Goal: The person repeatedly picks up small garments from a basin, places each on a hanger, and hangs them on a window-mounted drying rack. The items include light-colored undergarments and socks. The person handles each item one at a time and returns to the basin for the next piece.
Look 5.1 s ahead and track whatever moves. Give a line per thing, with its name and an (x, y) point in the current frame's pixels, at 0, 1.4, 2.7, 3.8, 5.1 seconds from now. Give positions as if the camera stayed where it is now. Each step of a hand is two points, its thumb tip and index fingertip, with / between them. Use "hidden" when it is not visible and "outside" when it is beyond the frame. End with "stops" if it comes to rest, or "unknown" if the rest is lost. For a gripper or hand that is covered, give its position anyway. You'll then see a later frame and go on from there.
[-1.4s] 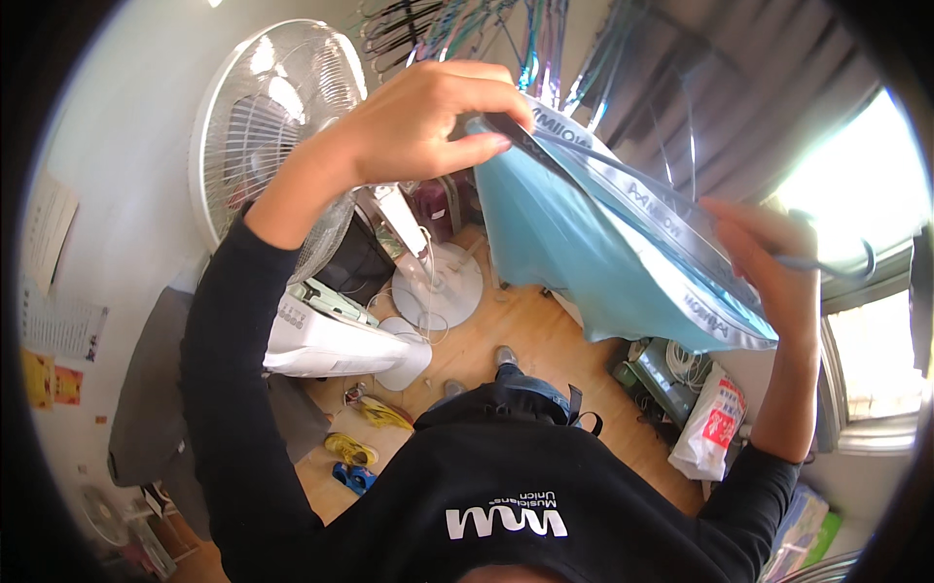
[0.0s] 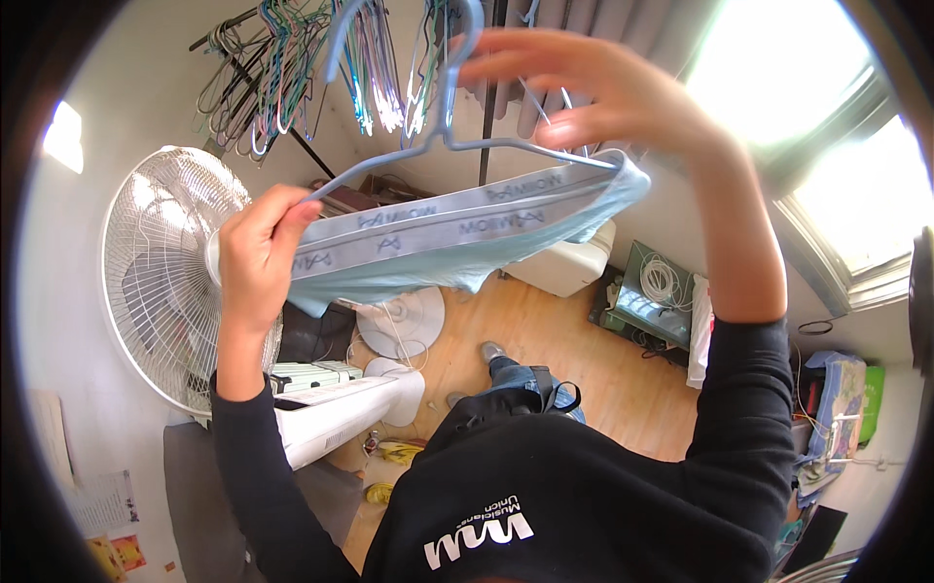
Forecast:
light blue underwear: (452, 248) (461, 316) hidden hidden hidden
light blue hanger: (441, 146) (459, 250) hidden hidden hidden
light blue hanger: (543, 99) (644, 65) hidden hidden (562, 88)
left hand: (314, 206)/(305, 206) (355, 302)/(350, 290) unknown
right hand: (538, 160)/(480, 77) (696, 189)/(684, 166) (804, 483)/(819, 408) unknown

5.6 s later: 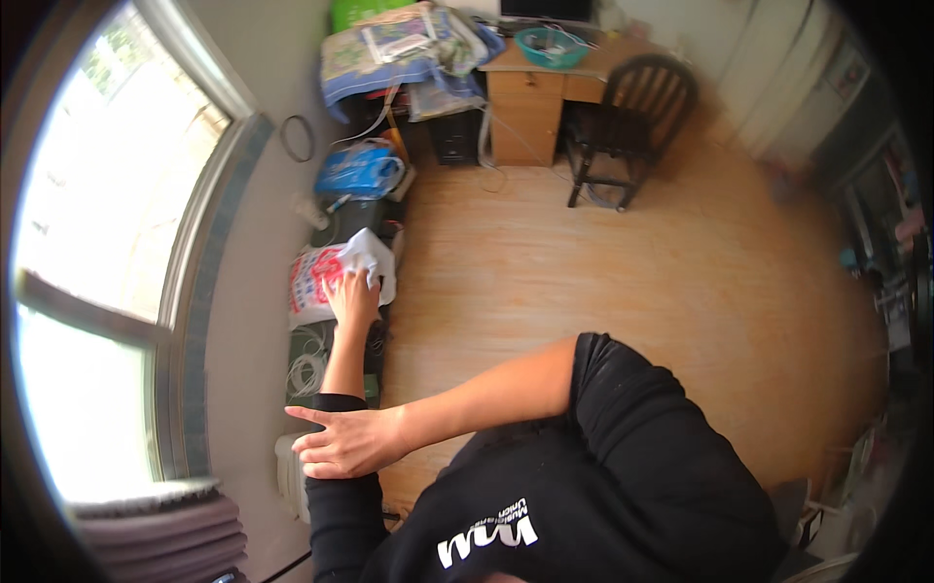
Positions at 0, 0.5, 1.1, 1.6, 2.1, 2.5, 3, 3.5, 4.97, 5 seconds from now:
pink hanger: (555, 39) (555, 39) (555, 39) (555, 39) (570, 46) (571, 56) (559, 30) stops
pale green underwear: (556, 55) (556, 55) (556, 55) (556, 55) (568, 60) outside outside (464, 27) (469, 67) (470, 67)
left hand: (373, 283)/(363, 269) (355, 249)/(356, 257) (450, 88)/(447, 95) (533, 49)/(535, 49) (558, 69)/(561, 61) (509, 4)/(517, 4) outside (441, 62)/(442, 66) (429, 45)/(428, 34) (425, 47)/(424, 36)
right hand: (334, 469)/(315, 466) (449, 179)/(430, 134) (582, 44)/(583, 45) (567, 64)/(568, 64) (578, 55)/(585, 66) (585, 63)/(586, 68) (501, 19)/(492, 22) (460, 12)/(458, 22) (468, 107)/(462, 112) (474, 107)/(470, 113)

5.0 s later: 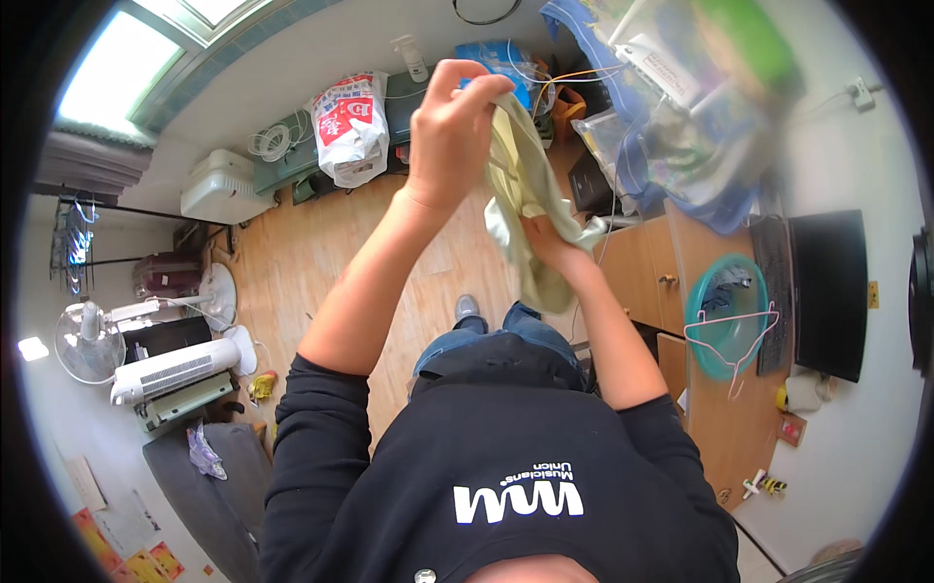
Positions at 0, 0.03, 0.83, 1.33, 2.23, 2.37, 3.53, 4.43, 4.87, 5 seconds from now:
pink hanger: (733, 335) (733, 335) (733, 335) (733, 335) (733, 335) (733, 335) (806, 359) (170, 236) (113, 307) (104, 294)
pale green underwear: (528, 197) (529, 198) (432, 120) (469, 99) (506, 119) (397, 130) (462, 70) (186, 258) (142, 346) (150, 333)
left hand: (489, 106)/(513, 90) (481, 100)/(505, 85) outside (383, 18)/outside (344, 31)/(361, 20) (309, 44)/(320, 30) outside (112, 200)/(119, 199) (96, 348)/(95, 340) (122, 352)/(120, 345)
right hand: (520, 205)/(526, 196) (523, 216)/(528, 209) (453, 123)/(487, 98) (572, 31)/(577, 15) (645, 162)/(645, 147) (687, 227)/(697, 220) (807, 329)/(797, 321) (299, 97)/(273, 166) (136, 256)/(159, 268) (107, 248)/(130, 249)

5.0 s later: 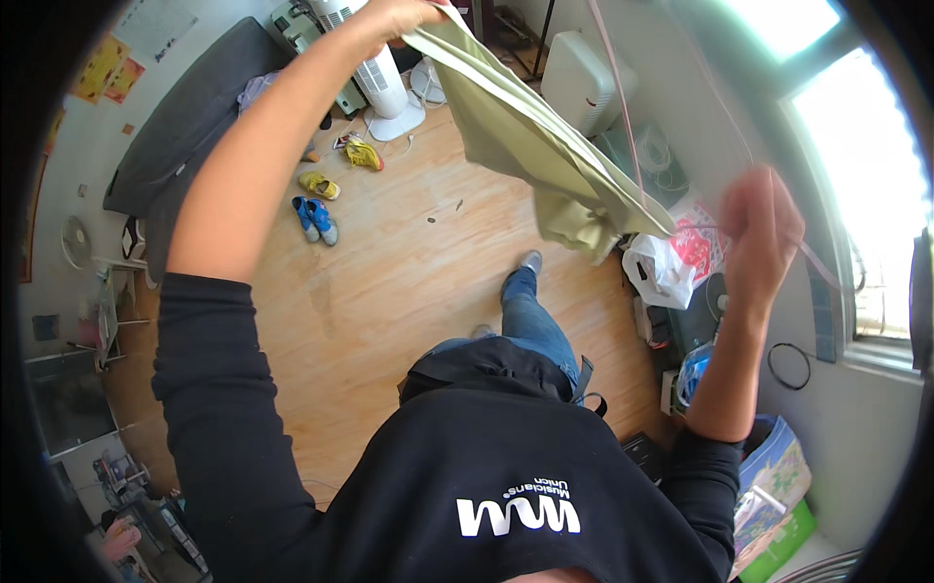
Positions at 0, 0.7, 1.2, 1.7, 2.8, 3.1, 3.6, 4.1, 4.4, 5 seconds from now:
pink hanger: (686, 124) outside outside outside outside outside outside outside outside outside
pale green underwear: (540, 153) outside outside outside outside outside outside outside outside outside
left hand: (433, 17)/(443, 11) outside unknown
right hand: (754, 164)/(730, 204) outside outside outside outside outside outside outside outside/(607, 4) (623, 14)/(624, 19)

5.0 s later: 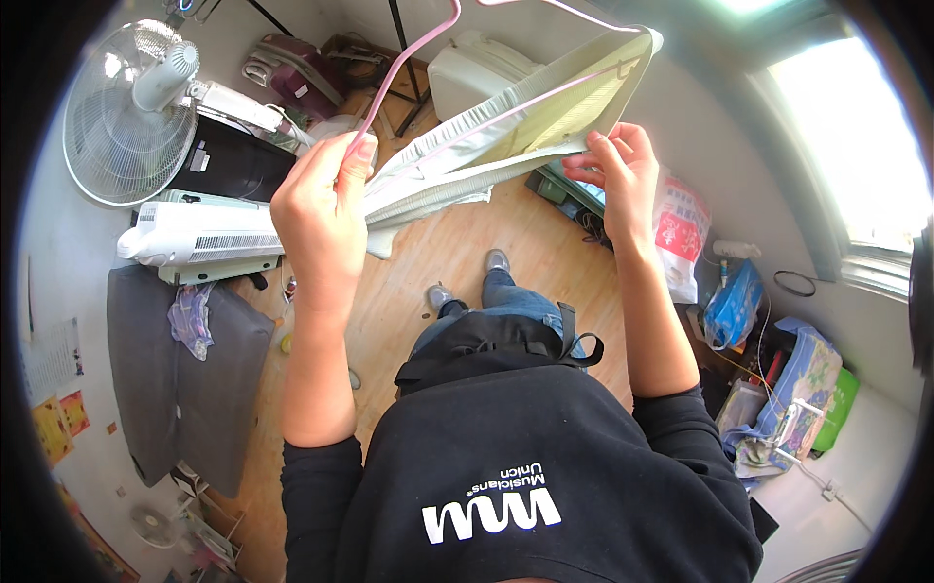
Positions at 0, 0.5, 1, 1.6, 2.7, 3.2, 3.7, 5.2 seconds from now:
light blue hanger: hidden hidden outside outside (798, 485) (808, 565) hidden (808, 286)
pink hanger: (489, 73) (507, 77) (428, 74) (296, 83) hidden hidden hidden hidden
pale green underwear: (504, 146) (522, 139) (441, 102) (303, 98) (839, 387) (833, 540) hidden hidden
left hand: (369, 139)/(366, 138) (394, 148)/(382, 141) (341, 160)/(335, 151) (238, 146)/(235, 142) unknown
right hand: (595, 134)/(592, 130) (608, 140)/(602, 117) (599, 59)/(594, 57) outside (665, 488)/(726, 438) (742, 531)/(780, 499) unknown

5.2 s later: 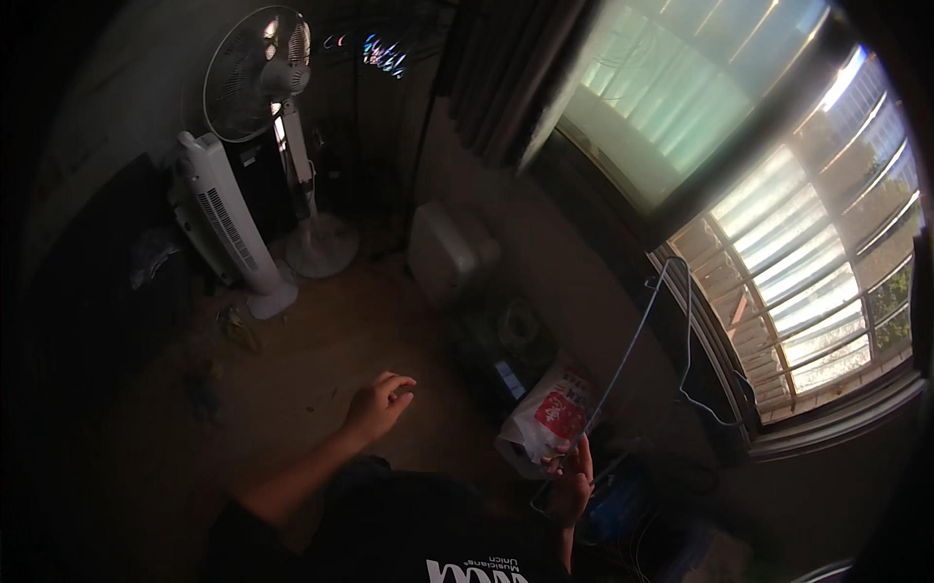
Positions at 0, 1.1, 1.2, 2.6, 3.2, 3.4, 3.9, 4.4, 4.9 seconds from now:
light blue hanger: (649, 379) (440, 69) (440, 69) (440, 69) hidden hidden hidden hidden hidden
light blue hanger: hidden hidden hidden (344, 4) (404, 181) (355, 478) outside outside outside
left hand: (416, 401)/(418, 387) (302, 107)/(304, 107) (317, 72)/(318, 71) outside (427, 130)/(433, 147) (329, 472)/(332, 475) outside outside outside
right hand: (586, 472)/(587, 433) (467, 92)/(472, 109) (459, 122)/(471, 131) (379, 260)/(400, 273) (291, 396)/(317, 439) (252, 466)/(276, 527) outside outside outside

